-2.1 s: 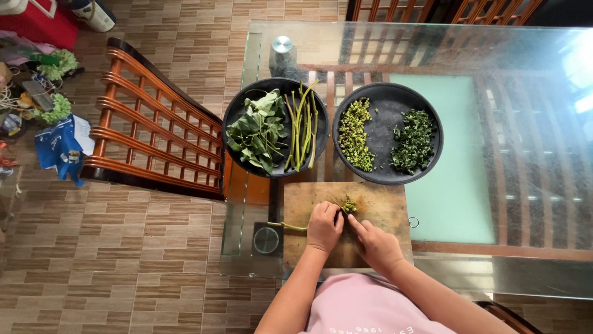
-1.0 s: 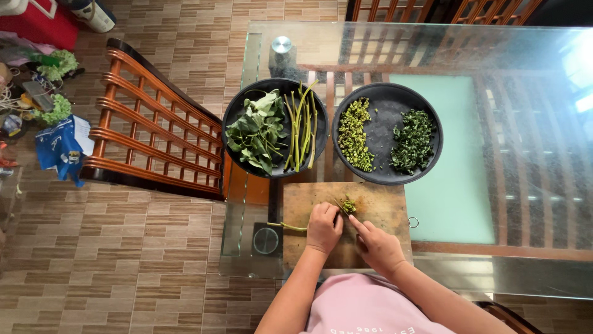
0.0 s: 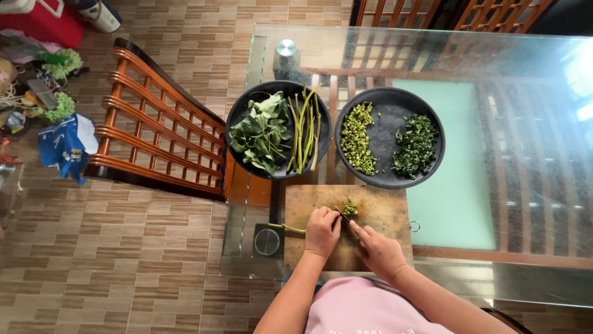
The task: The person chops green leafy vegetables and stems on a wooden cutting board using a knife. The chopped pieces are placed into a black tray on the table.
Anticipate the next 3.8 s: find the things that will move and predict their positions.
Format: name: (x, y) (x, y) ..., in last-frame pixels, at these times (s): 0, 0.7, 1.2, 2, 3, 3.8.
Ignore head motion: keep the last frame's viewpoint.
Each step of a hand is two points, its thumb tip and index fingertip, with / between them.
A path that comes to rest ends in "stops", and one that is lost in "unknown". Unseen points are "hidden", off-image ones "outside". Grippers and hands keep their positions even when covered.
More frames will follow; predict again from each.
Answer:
small kitchen knife: (347, 218) (335, 209) (344, 218) (343, 219) (336, 213) (341, 217)
right hand: (361, 246)/(352, 221) (348, 235)/(341, 210) (359, 247)/(349, 221) (356, 247)/(347, 222) (350, 241)/(341, 217) (353, 244)/(345, 219)

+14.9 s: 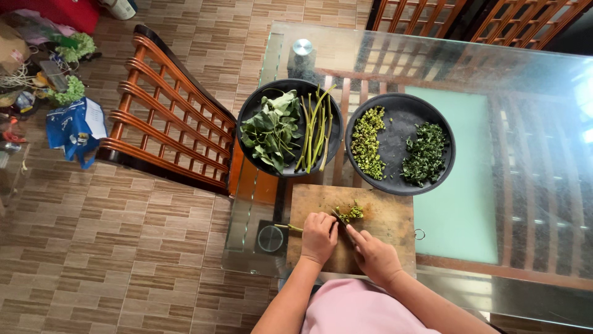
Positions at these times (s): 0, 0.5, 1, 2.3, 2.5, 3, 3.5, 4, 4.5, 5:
small kitchen knife: (342, 223) (343, 219) (338, 216) (341, 221) (339, 219) (336, 217) (343, 221) (333, 213) (339, 221) (338, 219)
right hand: (358, 250)/(349, 226) (355, 247)/(348, 223) (352, 243)/(343, 220) (355, 248)/(347, 225) (353, 247)/(346, 224) (350, 245)/(342, 222) (356, 249)/(348, 225) (347, 240)/(338, 217) (354, 250)/(345, 226) (351, 246)/(343, 223)

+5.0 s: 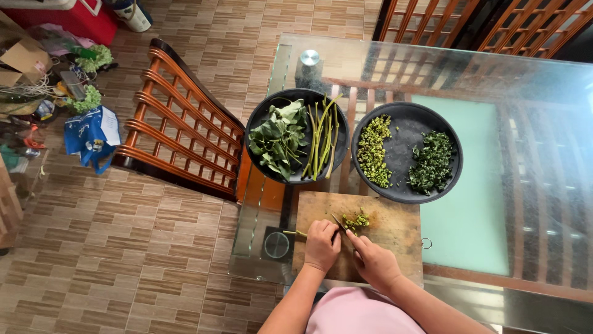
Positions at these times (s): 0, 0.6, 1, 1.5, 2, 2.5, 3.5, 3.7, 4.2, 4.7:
small kitchen knife: (343, 227) (346, 233) (339, 228) (343, 233) (339, 227) (343, 233) (339, 233) (340, 233) (329, 226) (340, 236)
right hand: (356, 255)/(348, 232) (360, 260)/(350, 236) (353, 254)/(344, 232) (358, 261)/(348, 236) (353, 253)/(344, 230) (357, 259)/(347, 235) (355, 260)/(344, 236) (355, 260)/(346, 236) (345, 252)/(333, 229) (355, 262)/(345, 239)

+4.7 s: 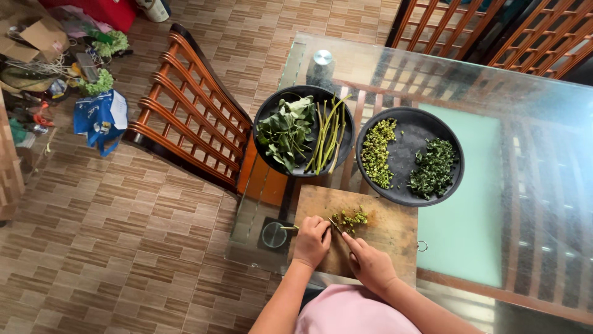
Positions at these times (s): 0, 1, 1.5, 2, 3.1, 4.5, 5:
small kitchen knife: (339, 230) (336, 235) (331, 231) (332, 234) (337, 221) (331, 217) (338, 224)
right hand: (352, 257)/(344, 233) (347, 263)/(341, 238) (338, 258)/(333, 232) (340, 264)/(335, 237) (340, 249)/(340, 226) (338, 245)/(335, 220) (345, 254)/(341, 230)

